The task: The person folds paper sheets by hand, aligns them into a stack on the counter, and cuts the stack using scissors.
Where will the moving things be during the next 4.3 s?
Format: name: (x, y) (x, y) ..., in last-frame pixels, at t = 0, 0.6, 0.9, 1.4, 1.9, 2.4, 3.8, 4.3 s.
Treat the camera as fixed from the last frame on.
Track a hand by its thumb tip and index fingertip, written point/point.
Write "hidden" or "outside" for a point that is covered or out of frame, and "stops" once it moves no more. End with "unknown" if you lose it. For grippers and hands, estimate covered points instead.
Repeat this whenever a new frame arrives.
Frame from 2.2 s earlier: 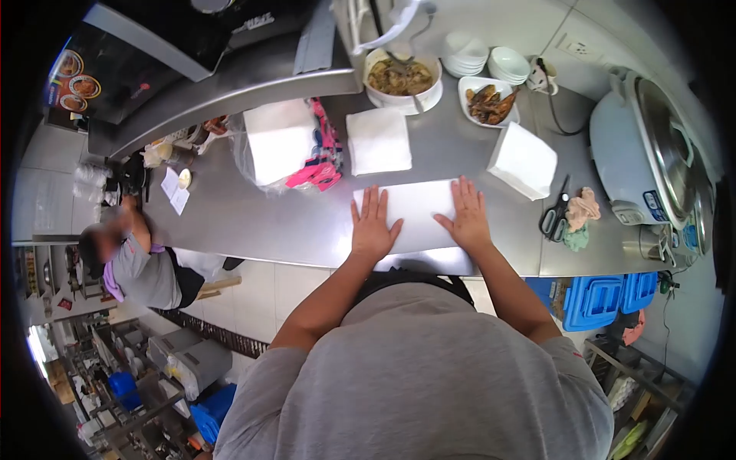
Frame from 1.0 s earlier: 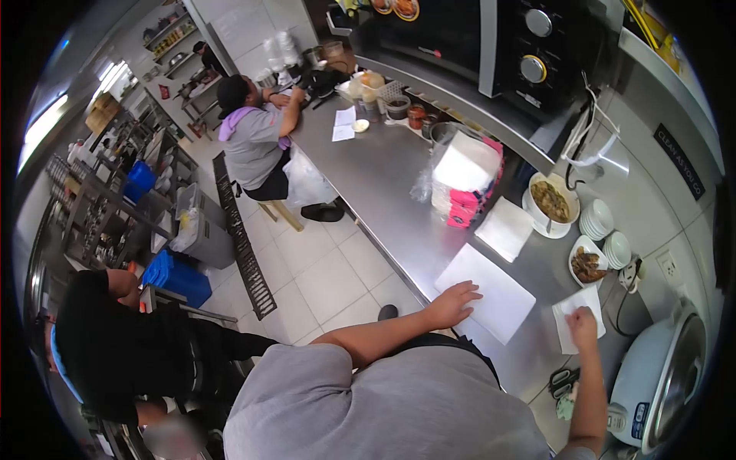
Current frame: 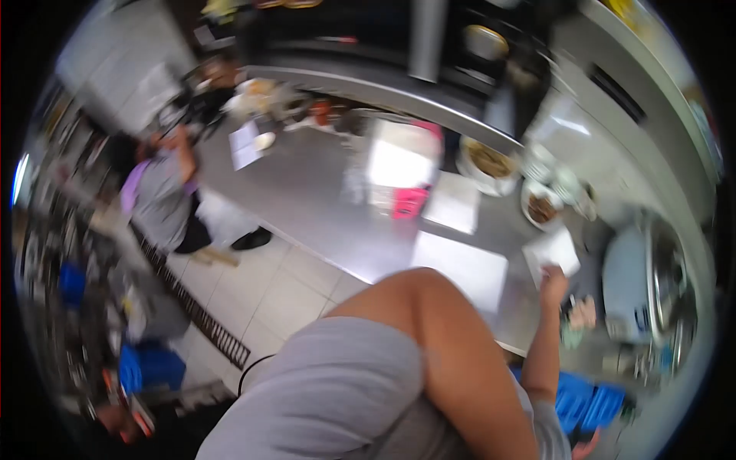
white paper napkin: (553, 254) (561, 262) (559, 263) (537, 247) (523, 253) (523, 247) (470, 270) (477, 270)
left hand: outside (511, 339)/(520, 334) (485, 299)/(497, 294) (515, 289)/(513, 244) (505, 282)/(503, 251) (497, 267)/(499, 255) (414, 275)/(409, 268) (419, 273)/(415, 266)
right hand: (545, 275)/(545, 270) (549, 267)/(553, 267) (554, 269)/(553, 272) (547, 253)/(543, 252) (519, 269)/(521, 259) (501, 263)/(506, 248) (498, 305)/(497, 296) (494, 289)/(501, 275)

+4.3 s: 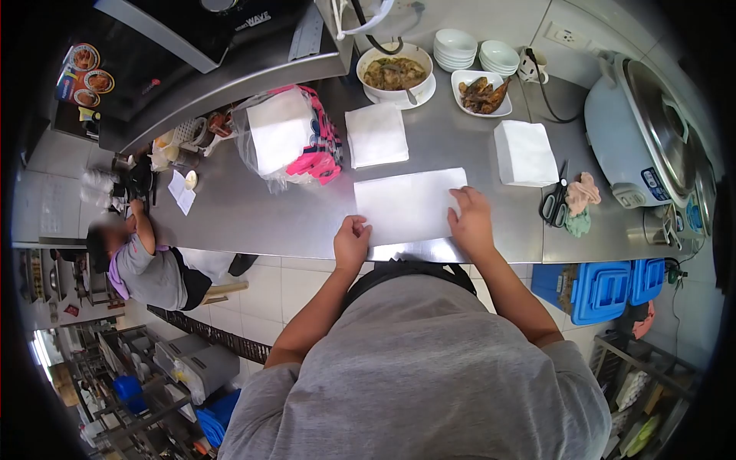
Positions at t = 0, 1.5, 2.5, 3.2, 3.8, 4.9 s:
white paper napkin: (529, 152) (526, 149) (422, 173) (408, 213) (413, 209) (413, 205)
right hand: (453, 211)/(455, 192) (513, 157)/(519, 153) (444, 176)/(440, 179) (473, 197)/(472, 198) (463, 186)/(466, 189) (405, 211)/(412, 180)

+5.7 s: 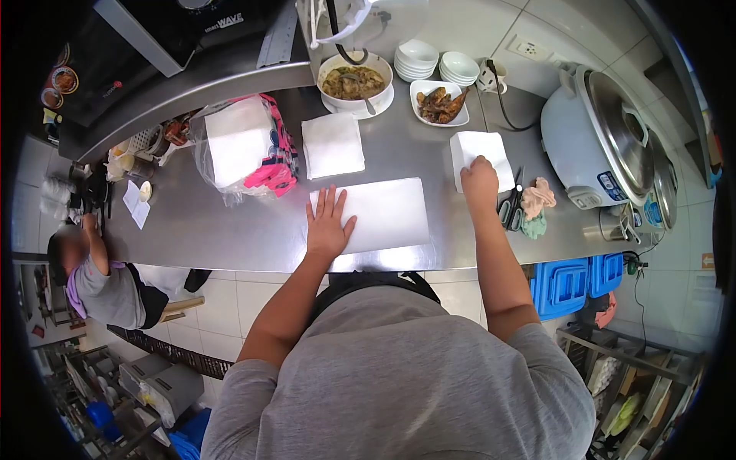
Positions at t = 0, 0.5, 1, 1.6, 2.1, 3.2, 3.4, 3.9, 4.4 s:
white paper napkin: (484, 159) (482, 159) (449, 169) (373, 204) (369, 218) stops
right hand: (467, 168)/(475, 169) (480, 168)/(480, 170) (448, 173)/(442, 173) (413, 199)/(410, 201) (429, 220)/(425, 217) (338, 223)/(342, 197) (362, 211)/(376, 183) (380, 209)/(390, 181) (378, 209)/(390, 181)

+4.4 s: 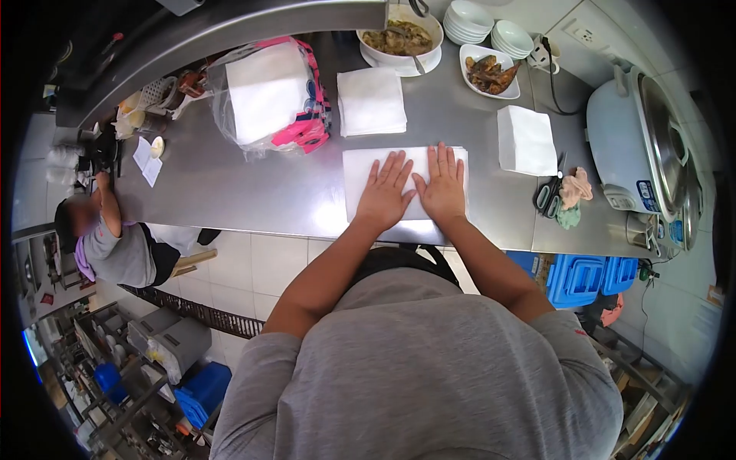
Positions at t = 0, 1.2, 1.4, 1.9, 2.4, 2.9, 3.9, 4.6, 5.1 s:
white paper napkin: (530, 140) (530, 140) (530, 140) (530, 140) (530, 140) (530, 140) (529, 138) (427, 169) (436, 173)
left hand: (414, 192)/(409, 161) (395, 190)/(382, 157) (432, 204)/(430, 167) (391, 181)/(374, 149) (390, 181)/(373, 149) (425, 196)/(418, 159) (429, 191)/(422, 158) (411, 167)/(406, 157) (403, 196)/(387, 155)
right hand: (418, 176)/(433, 147) (419, 169)/(434, 139) (420, 171)/(433, 140) (420, 170)/(435, 140) (410, 186)/(427, 152) (427, 185)/(436, 154) (528, 139)/(525, 139) (434, 166)/(430, 171) (481, 163)/(476, 163)

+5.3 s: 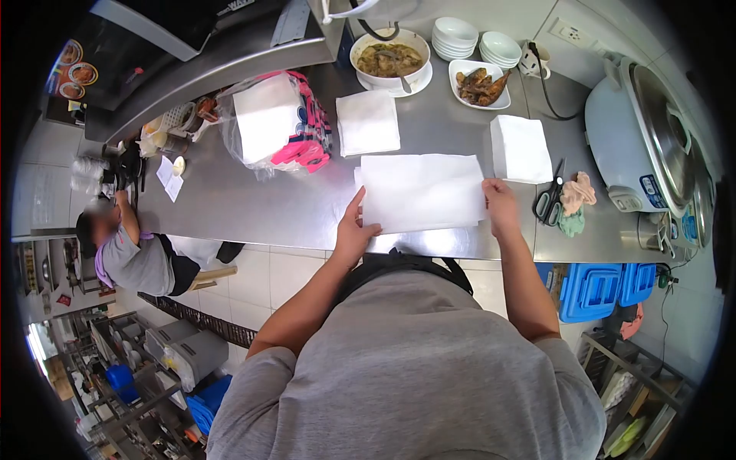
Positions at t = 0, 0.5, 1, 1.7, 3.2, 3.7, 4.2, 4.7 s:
white paper napkin: (524, 147) (524, 147) (524, 147) (524, 147) (524, 147) (521, 146) (487, 143) (403, 199)
left hand: (380, 228)/(363, 189) (367, 223)/(356, 201) (360, 218)/(343, 193) (398, 198)/(393, 171) unknown
right hand: (481, 182)/(479, 184) (471, 199)/(475, 182) (469, 191)/(473, 170) (429, 185)/(445, 158) (469, 160)/(485, 135) (513, 148)/(517, 151) (483, 142)/(483, 141) (411, 196)/(407, 203)

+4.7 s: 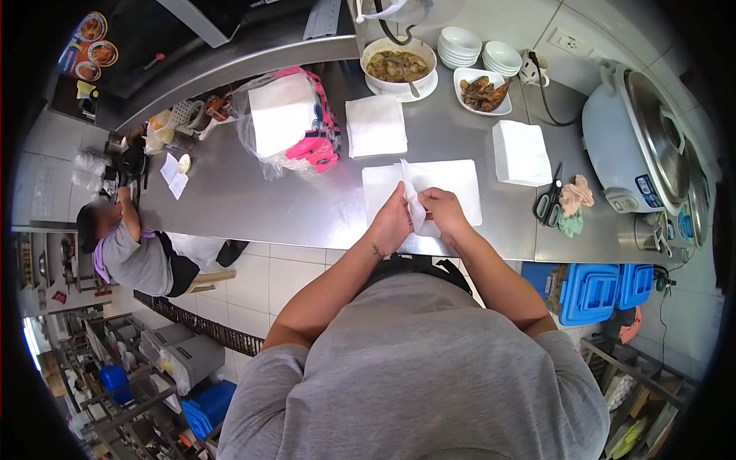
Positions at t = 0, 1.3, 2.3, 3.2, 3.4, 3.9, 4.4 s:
left hand: (400, 181)/(426, 188) (397, 202)/(397, 199) (381, 197)/(367, 210) (405, 202)/(399, 173) (408, 202)/(398, 173) unknown
right hand: (419, 195)/(415, 202) (460, 188)/(452, 191) (477, 201)/(480, 189) (395, 200)/(403, 170) (437, 185)/(454, 159) (548, 207)/(558, 198) (553, 197)/(560, 191)

